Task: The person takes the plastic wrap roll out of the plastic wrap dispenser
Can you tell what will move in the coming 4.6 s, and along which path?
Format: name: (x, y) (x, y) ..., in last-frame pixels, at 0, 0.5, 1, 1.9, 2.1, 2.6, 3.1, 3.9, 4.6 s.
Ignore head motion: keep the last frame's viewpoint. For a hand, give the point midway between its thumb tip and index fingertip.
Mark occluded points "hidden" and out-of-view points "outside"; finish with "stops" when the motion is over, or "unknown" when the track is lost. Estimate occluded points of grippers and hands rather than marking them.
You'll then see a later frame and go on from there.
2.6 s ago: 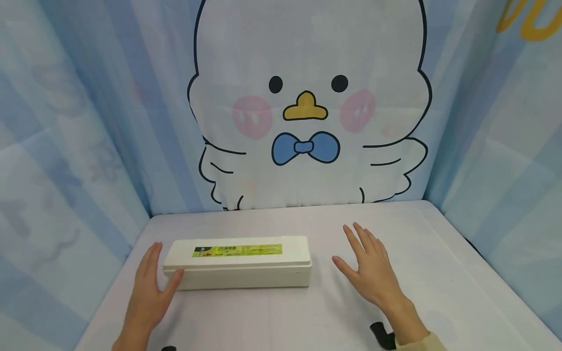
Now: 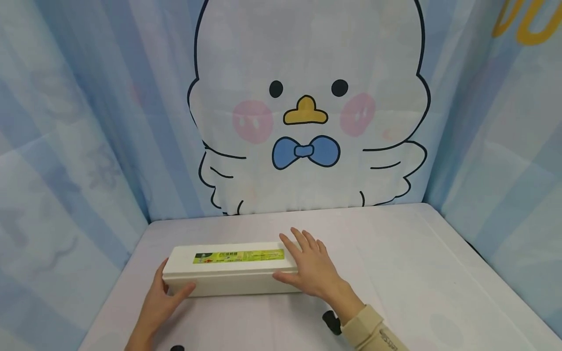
white dispenser lid with green label: (239, 257) (239, 257) (238, 258) (238, 258) (238, 258) (239, 251) (252, 239) (276, 231) (298, 231)
left hand: (184, 267) (185, 268) (187, 268) (190, 270) (191, 270) (190, 269) (187, 262) (195, 263) (195, 263)
right hand: (279, 252) (277, 254) (275, 256) (275, 256) (276, 256) (276, 251) (288, 242) (313, 238) (335, 238)

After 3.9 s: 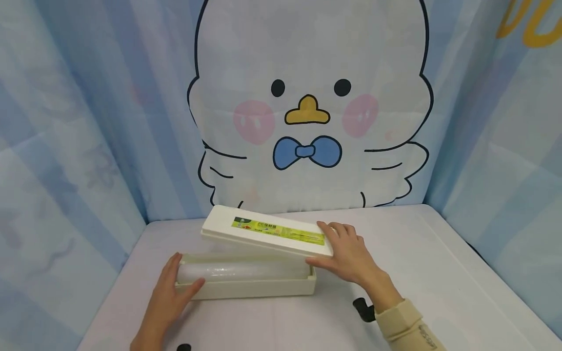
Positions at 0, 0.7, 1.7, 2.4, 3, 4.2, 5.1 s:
white dispenser lid with green label: (277, 232) (300, 232) (323, 236) (339, 237) (353, 239) (373, 248) (378, 252)
right hand: (314, 239) (337, 240) (357, 247) (370, 251) (383, 254) (402, 264) (401, 269)

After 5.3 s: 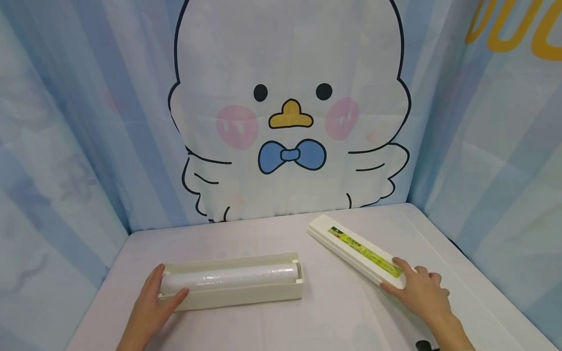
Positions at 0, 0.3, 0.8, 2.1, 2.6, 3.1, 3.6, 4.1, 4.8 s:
right hand: (387, 271) (387, 276) (387, 282) (373, 262) (353, 254) (336, 249) (317, 248) (300, 249) (282, 259)

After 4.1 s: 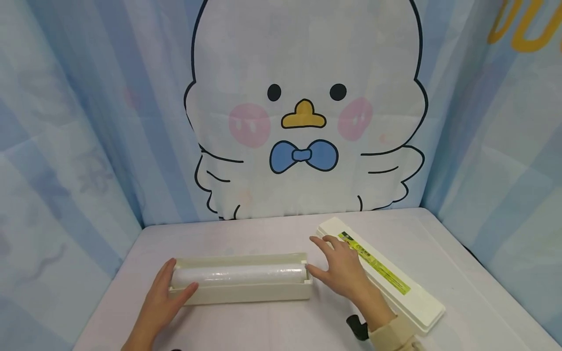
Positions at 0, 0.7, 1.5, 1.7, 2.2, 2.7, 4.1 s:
right hand: (310, 250) (291, 259) (282, 266) (282, 269) (281, 271) (281, 269) (278, 256)

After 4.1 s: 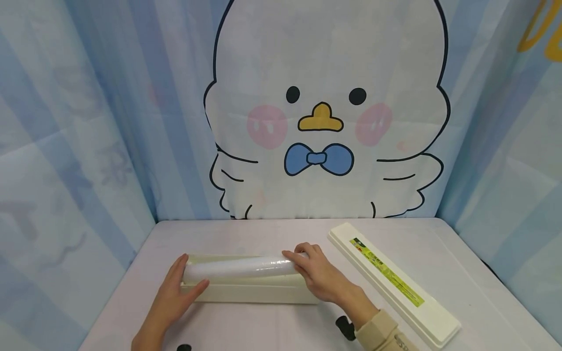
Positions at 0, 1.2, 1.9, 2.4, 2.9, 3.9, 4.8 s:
plastic wrap roll: (249, 268) (250, 269) (250, 268) (250, 269) (251, 269) (262, 261) (279, 248)
right hand: (290, 258) (283, 266) (284, 267) (283, 272) (284, 271) (298, 266) (314, 258)

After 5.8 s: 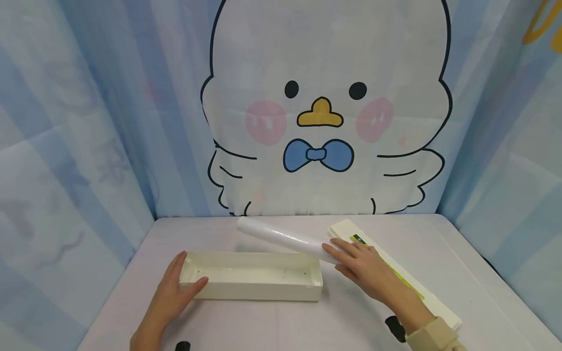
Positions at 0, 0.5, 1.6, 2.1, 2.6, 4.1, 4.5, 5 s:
plastic wrap roll: (298, 242) (308, 242) (332, 250) (343, 257) (351, 263) (363, 271) (362, 275) (360, 280)
right hand: (331, 256) (341, 259) (364, 270) (374, 277) (383, 284) (393, 297) (389, 305) (385, 312)

